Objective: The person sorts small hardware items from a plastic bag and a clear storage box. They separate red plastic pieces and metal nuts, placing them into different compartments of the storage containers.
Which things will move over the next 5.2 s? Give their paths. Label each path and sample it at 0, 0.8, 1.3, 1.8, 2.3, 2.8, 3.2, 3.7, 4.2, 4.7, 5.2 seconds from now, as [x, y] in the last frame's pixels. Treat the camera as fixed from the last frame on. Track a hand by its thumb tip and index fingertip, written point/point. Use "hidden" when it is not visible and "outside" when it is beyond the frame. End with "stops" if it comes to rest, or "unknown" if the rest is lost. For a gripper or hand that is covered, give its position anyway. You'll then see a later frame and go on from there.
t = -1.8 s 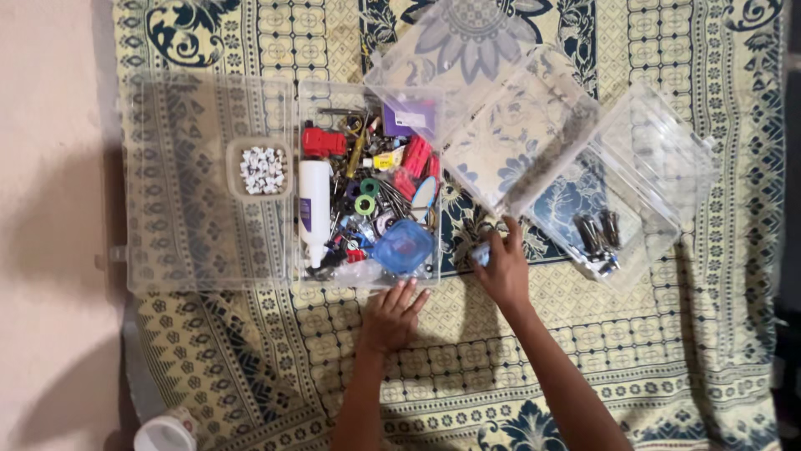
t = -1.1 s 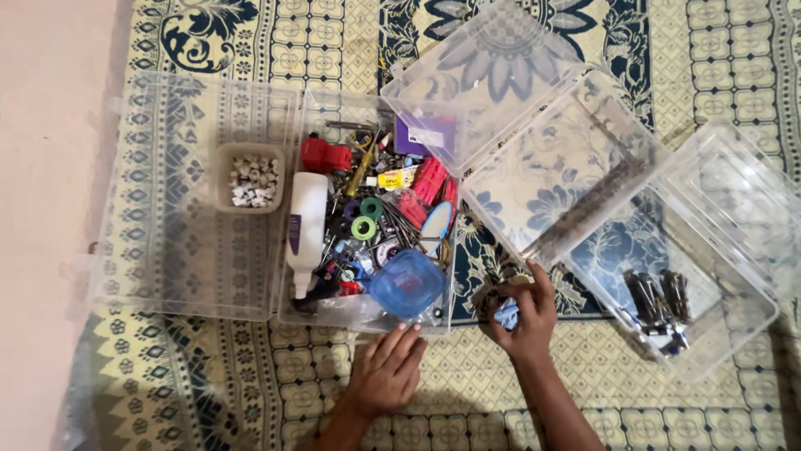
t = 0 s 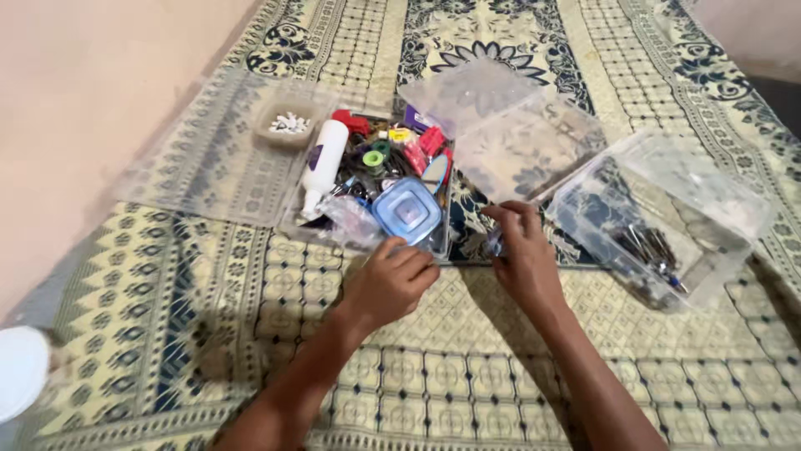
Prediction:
blue and white plastic bag: [496, 242] [473, 247] [490, 242] [503, 227] [511, 227] [506, 296] [603, 208] [509, 262] [521, 258] [503, 301] [515, 264]
left hand: [420, 278]/[432, 269] [438, 240]/[436, 235] [471, 257]/[466, 223] [470, 250]/[462, 227] [469, 258]/[463, 246] [473, 327]/[492, 315] [457, 303]/[468, 299] [463, 316]/[475, 313] [474, 339]/[482, 321] [482, 352]/[477, 317] [479, 331]/[478, 291]
right hand: [502, 254]/[489, 211] [464, 220]/[451, 213] [491, 221]/[474, 199] [501, 240]/[495, 189] [539, 212]/[534, 206] [510, 275]/[506, 245] [638, 216]/[646, 203] [568, 217]/[561, 205] [600, 206]/[588, 195] [504, 258]/[508, 238] [550, 226]/[567, 217]

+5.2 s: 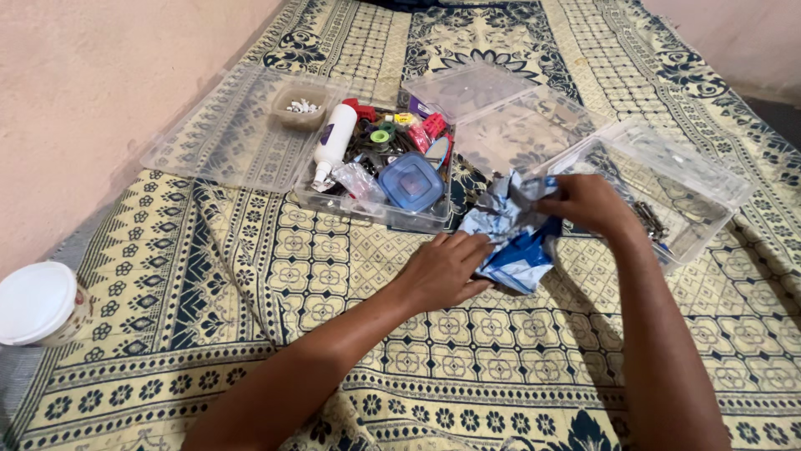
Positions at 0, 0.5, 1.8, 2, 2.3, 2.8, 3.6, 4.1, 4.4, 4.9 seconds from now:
blue and white plastic bag: [514, 233] [517, 226] [513, 232] [516, 254] [520, 257] [533, 262] [532, 257] [534, 258] [528, 256] [515, 245]
left hand: [490, 285]/[486, 247] [461, 268]/[472, 239] [446, 224]/[433, 212] [508, 324]/[505, 273] [493, 306]/[508, 303] [476, 293]/[485, 281] [489, 295]/[481, 233] [497, 329]/[504, 261] [483, 329]/[502, 275] [461, 300]/[484, 268]
right hand: [538, 208]/[549, 207] [548, 193]/[543, 198] [557, 215]/[561, 201] [543, 245]/[558, 243] [518, 223]/[529, 218] [554, 220]/[568, 224] [548, 250]/[565, 241] [558, 266]/[556, 230] [537, 231]/[555, 202] [530, 216]/[543, 198]

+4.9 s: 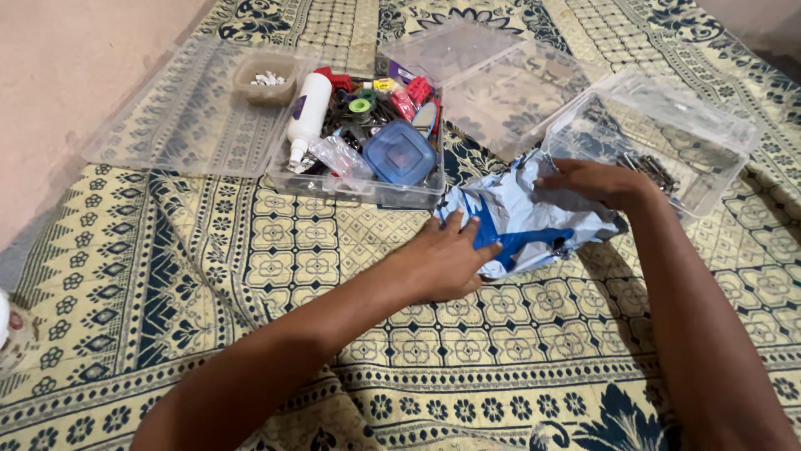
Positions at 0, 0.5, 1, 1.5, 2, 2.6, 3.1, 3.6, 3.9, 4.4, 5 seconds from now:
blue and white plastic bag: [526, 218] [539, 250] [519, 265] [528, 263] [531, 261] [527, 271] [529, 275] [541, 266] stops
large clear box of assorted hardware: [359, 133] [359, 133] [359, 133] [359, 133] [359, 133] [369, 123] [353, 141] [355, 150] [362, 150] [375, 144] [366, 148]
empty clear hinged box: [518, 96] [518, 96] [518, 96] [518, 96] [518, 96] [518, 96] [518, 96] [518, 96] [544, 98] [574, 104] [569, 113]
left hand: [478, 281]/[499, 245] [468, 290]/[467, 269] [492, 304]/[493, 225] [513, 302]/[496, 224] [528, 270]/[522, 198] [459, 207]/[457, 192] [365, 256]/[375, 244] [438, 210]/[422, 152] [410, 196]/[419, 174] [433, 209]/[433, 200] [379, 220]/[400, 186]
right hand: [541, 186]/[551, 166] [581, 241]/[605, 229] [530, 282]/[508, 233] [533, 282]/[529, 216] [536, 280]/[530, 221] [462, 268]/[464, 209] [474, 281]/[465, 216] [497, 195]/[488, 151] [528, 153]/[547, 138] [544, 142]/[578, 124] [472, 181]/[466, 145]

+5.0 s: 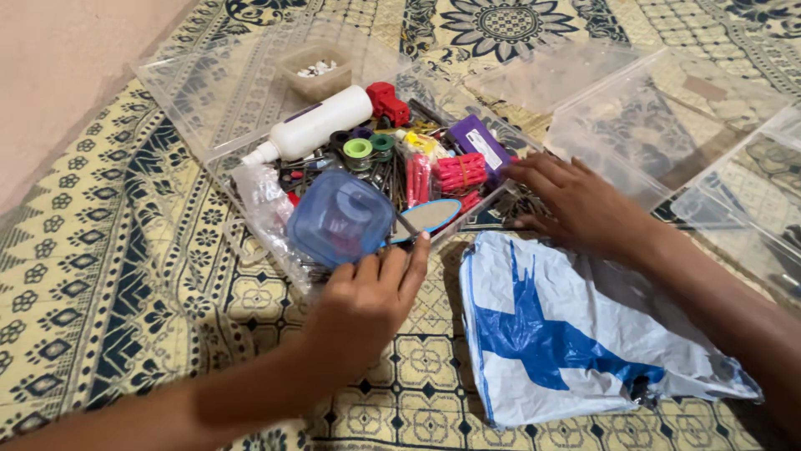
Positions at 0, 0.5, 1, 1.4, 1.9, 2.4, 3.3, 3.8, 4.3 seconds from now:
blue and white plastic bag: [586, 331] [586, 331] [586, 331] [573, 362] [576, 368] [562, 369] [572, 372] stops
large clear box of assorted hardware: [373, 178] [405, 171] [405, 176] [410, 179] [404, 185] stops
clear hinged box with bolts: [757, 219] [757, 219] [757, 219] [757, 219] [757, 219] [757, 219] [757, 219] [757, 219] outside
rubber-banded bundle of red wall plugs: [459, 173] [459, 173] [459, 173] [459, 173] [459, 173] [448, 201] [707, 133] outside outside
left hand: [387, 280]/[418, 236] [343, 245]/[382, 240] [515, 384]/[504, 323] [517, 368]/[531, 306] [509, 349]/[500, 337] [511, 357]/[500, 338] [578, 295]/[607, 261] [675, 234]/[757, 221] [722, 277]/[752, 268]
right hand: [511, 223]/[506, 172] [502, 267]/[518, 232] [513, 274]/[518, 239] [500, 259]/[504, 232] [508, 230]/[515, 215] [453, 216]/[463, 182] [690, 130]/[691, 107] outside outside/[742, 189]

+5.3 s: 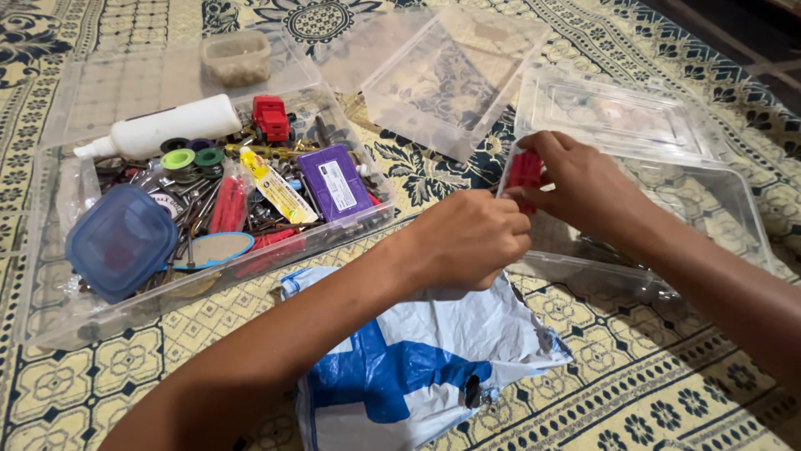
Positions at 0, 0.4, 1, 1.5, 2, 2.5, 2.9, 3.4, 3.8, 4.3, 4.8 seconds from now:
clear hinged box with bolts: [632, 219] [641, 215] [652, 223] [648, 225] [646, 225] [645, 229] [642, 229] [654, 233] [635, 245] stops
rubber-banded bundle of red wall plugs: [524, 179] [533, 195] stops
clear packet of red plastic pieces: [228, 207] [228, 207] [228, 207] [228, 207] [228, 207] [228, 207] [228, 207] [228, 207] [228, 207] [228, 207] [269, 204]
bunch of metal bolts: [607, 248] [607, 248] [615, 253] [609, 258] [609, 258] [624, 232] [567, 203] [569, 207] [562, 231] stops
left hand: [498, 258]/[498, 255] [528, 268]/[507, 257] [534, 273]/[514, 258] [534, 273]/[515, 257] [533, 271]/[513, 258] [534, 272]/[515, 256] [534, 272]/[513, 257] [521, 262]/[520, 243] [282, 180]/[266, 148] [209, 203]/[206, 176] [227, 206]/[213, 174]
right hand: [516, 195]/[526, 148] [597, 230]/[587, 196] [619, 241]/[581, 230] [559, 208]/[571, 193] [593, 228]/[594, 218] [611, 227]/[627, 226] [562, 197]/[579, 179] [573, 206]/[570, 172] [435, 230]/[443, 177] [262, 201]/[227, 182] [283, 212]/[257, 188]

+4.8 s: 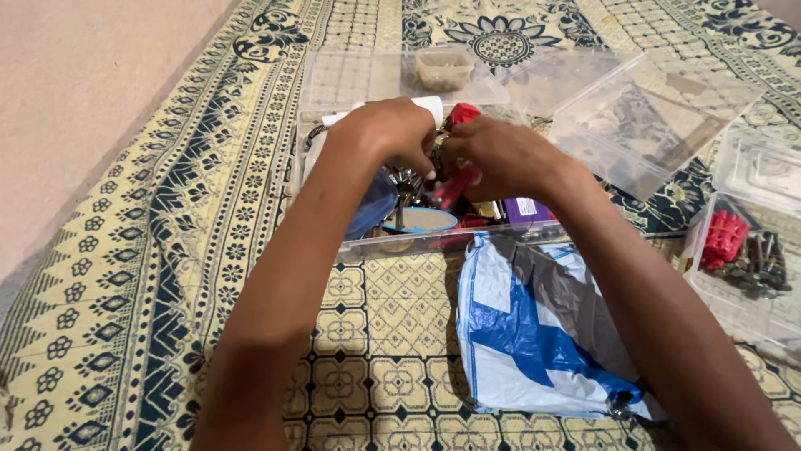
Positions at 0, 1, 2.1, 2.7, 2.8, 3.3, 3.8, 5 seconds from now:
blue and white plastic bag: [548, 326] [548, 326] [548, 326] [548, 326] [548, 326] [548, 326] [570, 328] [569, 339]
clear packet of red plastic pieces: [457, 185] [767, 209] hidden hidden hidden hidden hidden [753, 256]
bunch of metal bolts: [763, 263] [763, 263] outside outside outside [786, 264] hidden [775, 282]
left hand: [423, 181]/[416, 153] [721, 252]/[750, 224] [718, 243]/[703, 249] [755, 252]/[742, 259] [742, 250]/[734, 255] [763, 262]/[757, 242] [592, 393]/[621, 338] [425, 221]/[438, 208]
right hand: [465, 195]/[449, 170] [758, 210]/[730, 197] outside/[779, 253] outside outside [776, 285]/outside [725, 321]/[710, 260] [486, 224]/[463, 212]

